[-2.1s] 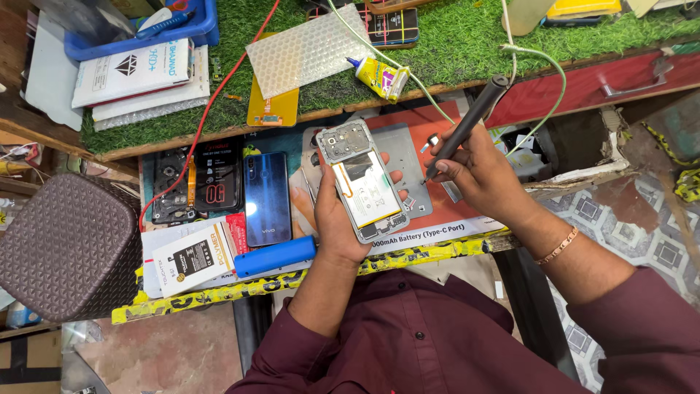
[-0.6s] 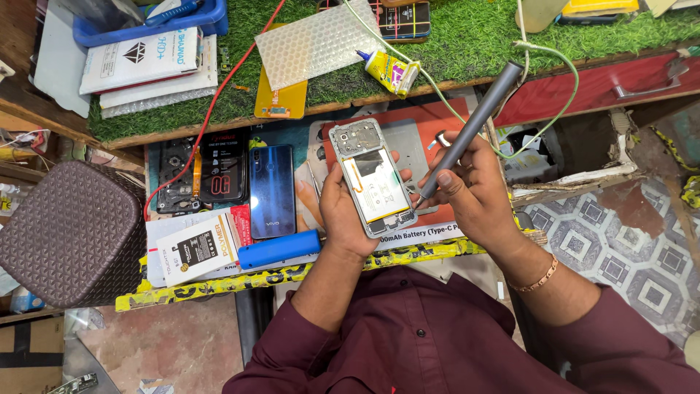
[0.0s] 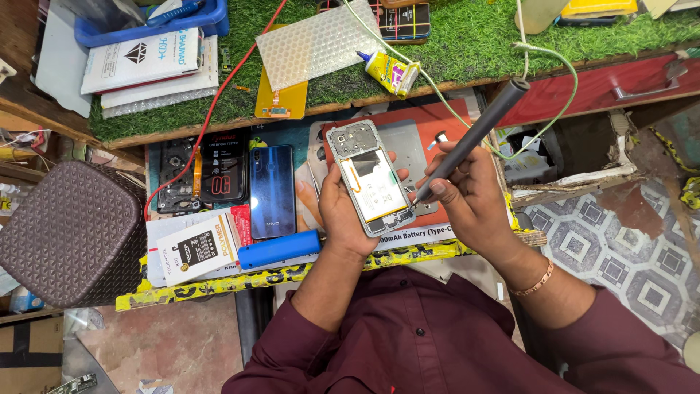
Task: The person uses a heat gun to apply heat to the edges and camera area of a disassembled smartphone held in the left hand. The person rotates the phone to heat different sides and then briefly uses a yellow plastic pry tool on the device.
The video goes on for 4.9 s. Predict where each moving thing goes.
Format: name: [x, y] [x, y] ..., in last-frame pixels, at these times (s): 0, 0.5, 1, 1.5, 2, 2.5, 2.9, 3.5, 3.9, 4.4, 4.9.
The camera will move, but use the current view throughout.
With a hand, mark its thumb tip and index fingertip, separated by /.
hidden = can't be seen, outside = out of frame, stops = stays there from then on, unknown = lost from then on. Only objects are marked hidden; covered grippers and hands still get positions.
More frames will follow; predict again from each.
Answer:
disassembled smartphone with exposed battery: [371, 178] [368, 177] [367, 177] [366, 177] [364, 176] [364, 176] [354, 171] [352, 171] [351, 171] [358, 172] [358, 173]
gray pen-shaped electric screwdriver: [474, 138] [485, 138] [483, 140] [468, 163] [464, 164] [462, 165] [493, 140] [461, 146] [470, 146] stops
left hand: [335, 163]/[376, 145] [332, 164]/[374, 144] [331, 163]/[370, 143] [330, 163]/[367, 144] [328, 164]/[366, 145] [328, 164]/[365, 146] [319, 165]/[356, 144] [313, 166]/[358, 144] [313, 165]/[354, 142] [321, 164]/[365, 145] [321, 164]/[365, 146]
right hand: [432, 183]/[443, 146] [444, 175]/[460, 145] [442, 180]/[457, 146] [429, 197]/[437, 165] [426, 198]/[432, 167] [425, 199]/[429, 169] [451, 174]/[463, 148] [434, 182]/[440, 159] [439, 177]/[446, 155] [443, 171]/[452, 146] [435, 179]/[445, 152]

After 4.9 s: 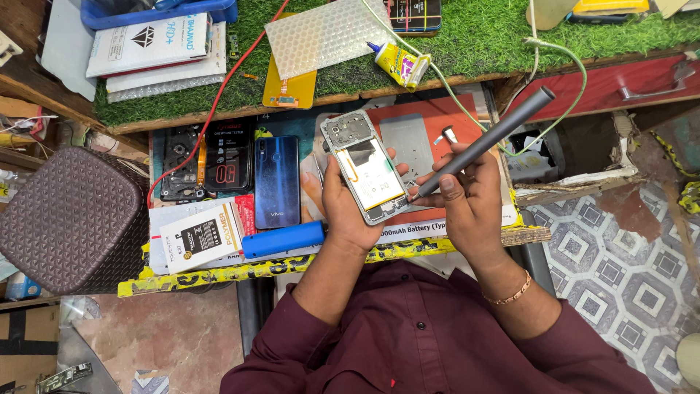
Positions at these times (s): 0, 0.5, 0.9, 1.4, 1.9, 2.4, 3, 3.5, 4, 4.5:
disassembled smartphone with exposed battery: [365, 167] [364, 167] [363, 168] [365, 167] [369, 167] [376, 163] [351, 160] [355, 160] [359, 160] [375, 163]
gray pen-shaped electric screwdriver: [486, 141] [479, 155] [467, 161] [467, 168] [466, 173] [473, 159] [479, 146] [468, 143] [484, 142] [476, 150]
left hand: [329, 157]/[373, 140] [328, 155]/[372, 139] [328, 158]/[370, 142] [331, 155]/[373, 141] [333, 150]/[378, 138] [338, 149]/[384, 136] [318, 152]/[359, 137] [326, 151]/[363, 135] [332, 151]/[371, 135] [347, 151]/[387, 139]
right hand: [444, 175]/[455, 149] [435, 190]/[446, 160] [428, 193]/[435, 167] [429, 196]/[436, 172] [428, 199]/[436, 175] [436, 192]/[441, 163] [441, 174]/[455, 146] [435, 170]/[449, 145] [444, 168]/[458, 141] [446, 176]/[450, 146]

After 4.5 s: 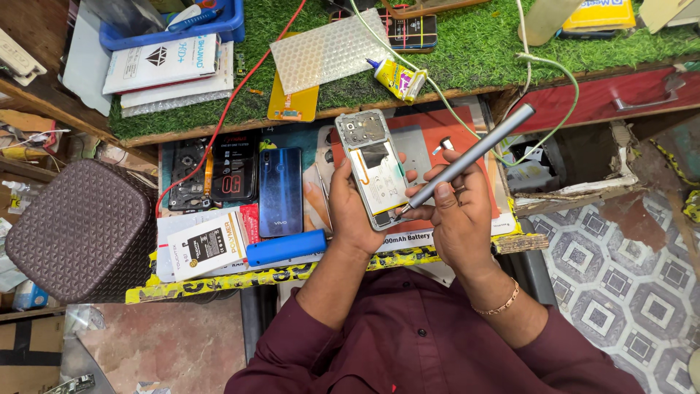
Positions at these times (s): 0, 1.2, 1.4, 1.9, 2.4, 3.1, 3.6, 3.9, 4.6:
disassembled smartphone with exposed battery: [374, 170] [371, 173] [371, 174] [371, 174] [381, 178] [400, 183] [400, 183] [400, 183] [396, 178]
gray pen-shaped electric screwdriver: [470, 156] [471, 160] [469, 160] [468, 162] [496, 155] [515, 157] [510, 167] [513, 158] [527, 174]
left hand: [346, 158]/[386, 146] [346, 162]/[383, 148] [346, 161]/[382, 148] [347, 163]/[383, 149] [368, 171]/[349, 142] [416, 205]/[417, 198] [418, 208]/[416, 202] [417, 203]/[416, 194] [349, 158]/[413, 161]
right hand: [442, 181]/[445, 153] [439, 187]/[443, 161] [437, 187]/[442, 161] [435, 189]/[441, 163] [467, 174]/[470, 151] [476, 177]/[485, 152] [449, 197]/[471, 166] [453, 188]/[478, 155] [473, 207]/[489, 171]

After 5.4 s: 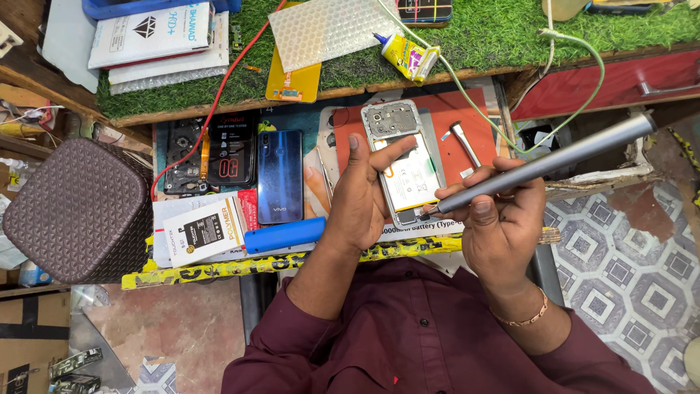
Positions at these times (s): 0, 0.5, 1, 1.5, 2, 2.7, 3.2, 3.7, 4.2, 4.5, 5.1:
disassembled smartphone with exposed battery: [402, 164] [403, 163] [393, 156] [393, 157] [398, 157] [396, 157] [394, 151] [398, 150] [399, 149] [407, 151] [388, 149]
gray pen-shaped electric screwdriver: [545, 164] [541, 164] [428, 208] [430, 188] [411, 190] [486, 164] [488, 184] [475, 190] [475, 190] [468, 171] [465, 180]
left hand: [349, 139]/[417, 142] [349, 139]/[418, 142] [351, 142]/[404, 136] [355, 144]/[405, 136] [360, 148]/[409, 139] [358, 147]/[406, 137] [355, 143]/[404, 128] [371, 154]/[408, 131] [373, 156]/[408, 133] [387, 171]/[417, 137] [341, 149]/[389, 127]
right hand: [482, 201]/[497, 170] [481, 199]/[497, 164] [421, 224]/[423, 210] [418, 218]/[421, 205] [418, 216]/[420, 206] [450, 191]/[451, 176] [452, 199]/[454, 193] [437, 217]/[435, 207] [434, 217]/[434, 208] [429, 218]/[450, 184] [454, 201]/[438, 159]

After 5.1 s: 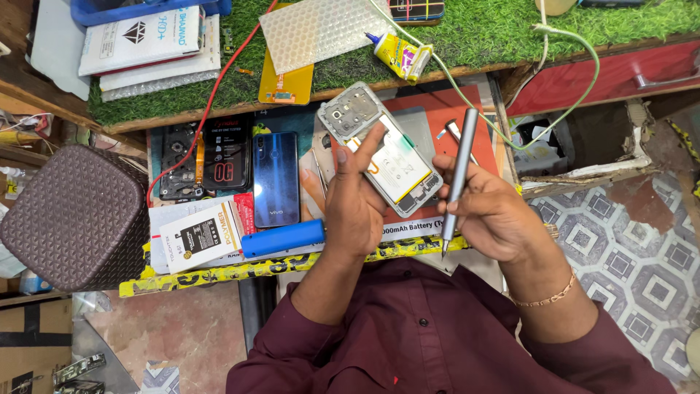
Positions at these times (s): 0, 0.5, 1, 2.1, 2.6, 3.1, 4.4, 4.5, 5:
disassembled smartphone with exposed battery: [382, 150] [377, 149] [383, 148] [384, 151] [385, 150] [379, 150] [365, 153] [368, 153] [371, 155]
gray pen-shaped electric screwdriver: [459, 178] [498, 121] [536, 142] [514, 175] [512, 174] [515, 172] [510, 146] [507, 143] [501, 146]
left hand: [336, 151]/[383, 128] [327, 146]/[379, 125] [336, 143]/[389, 126] [341, 144]/[390, 129] [340, 142]/[388, 127] [336, 143]/[379, 127] [322, 144]/[372, 131] stops
right hand: [449, 200]/[433, 158] [493, 153]/[475, 144] [474, 186]/[482, 153] [447, 201]/[453, 177] [443, 198]/[449, 180] [446, 192]/[456, 171] [455, 174]/[467, 160] [455, 175]/[464, 157] [448, 176]/[460, 158]

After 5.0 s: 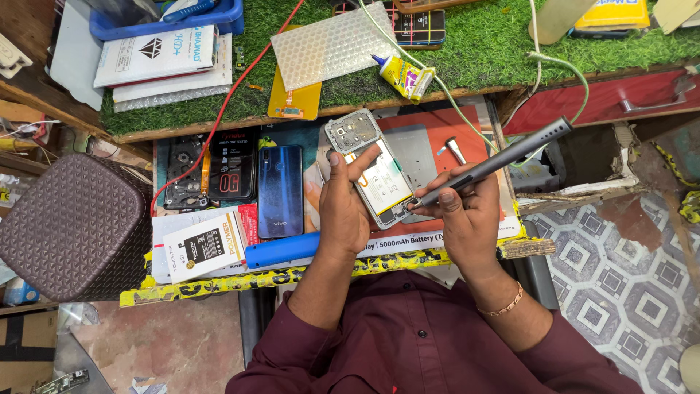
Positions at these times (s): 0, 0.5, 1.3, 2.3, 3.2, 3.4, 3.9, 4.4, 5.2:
disassembled smartphone with exposed battery: [371, 169] [369, 171] [368, 170] [395, 210] [363, 157] [340, 187] [353, 192] [401, 221] [399, 223]
gray pen-shaped electric screwdriver: [494, 162] [489, 177] [477, 185] [474, 197] [537, 123] [435, 155] [427, 164] [496, 90] [477, 88]
left hand: [328, 157]/[380, 148] [327, 158]/[378, 149] [326, 157]/[375, 147] [382, 226]/[376, 162] [318, 164]/[303, 144] [299, 156]/[301, 146] [311, 162]/[325, 149] [385, 183]/[392, 168] [385, 186]/[389, 166]
right hand: [445, 189]/[456, 173] [432, 202]/[440, 187] [426, 207]/[431, 190] [446, 222]/[443, 202] [499, 153]/[495, 147] [445, 189]/[458, 177] [437, 206]/[444, 188] [455, 131]/[464, 106] [441, 128]/[454, 104]

